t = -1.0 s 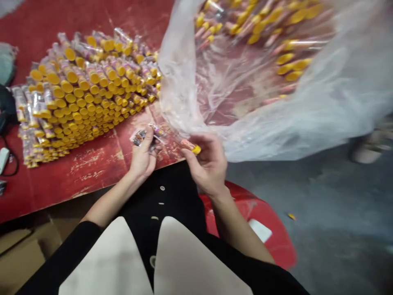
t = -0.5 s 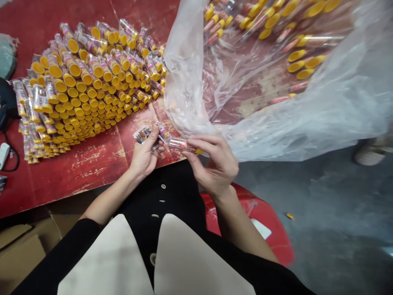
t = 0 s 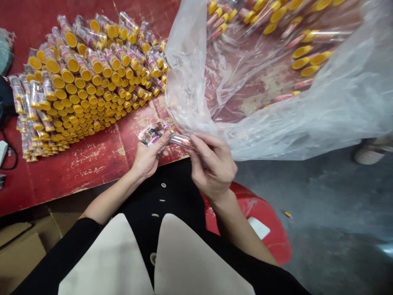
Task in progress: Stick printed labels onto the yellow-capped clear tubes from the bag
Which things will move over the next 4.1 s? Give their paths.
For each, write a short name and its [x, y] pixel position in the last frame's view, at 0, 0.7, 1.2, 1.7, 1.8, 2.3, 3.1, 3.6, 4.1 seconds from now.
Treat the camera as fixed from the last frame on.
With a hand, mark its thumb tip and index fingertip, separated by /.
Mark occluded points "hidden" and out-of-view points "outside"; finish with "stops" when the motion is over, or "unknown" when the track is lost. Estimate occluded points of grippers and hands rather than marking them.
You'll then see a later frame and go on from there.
stack of printed labels: [154, 134] [152, 137] [151, 141] [148, 143] [147, 143] [144, 138] [135, 130] [136, 133] [139, 134]
yellow-capped clear tube: [183, 142] [175, 143] [171, 146] [170, 144] [170, 143] [166, 141] [155, 132] [147, 56] hidden
left hand: [174, 132]/[165, 132] [169, 138]/[166, 139] [167, 144]/[167, 139] [164, 139]/[163, 133] [164, 138]/[161, 132] [161, 129]/[156, 124] [151, 122]/[149, 121] [141, 123]/[142, 121] [147, 122]/[147, 126]
right hand: [190, 153]/[191, 137] [176, 157]/[182, 140] [176, 152]/[173, 140] [181, 146]/[178, 144] [181, 147]/[178, 143] [176, 146]/[174, 143] [164, 138]/[160, 132] [149, 56]/[148, 58] [269, 49]/[271, 57]

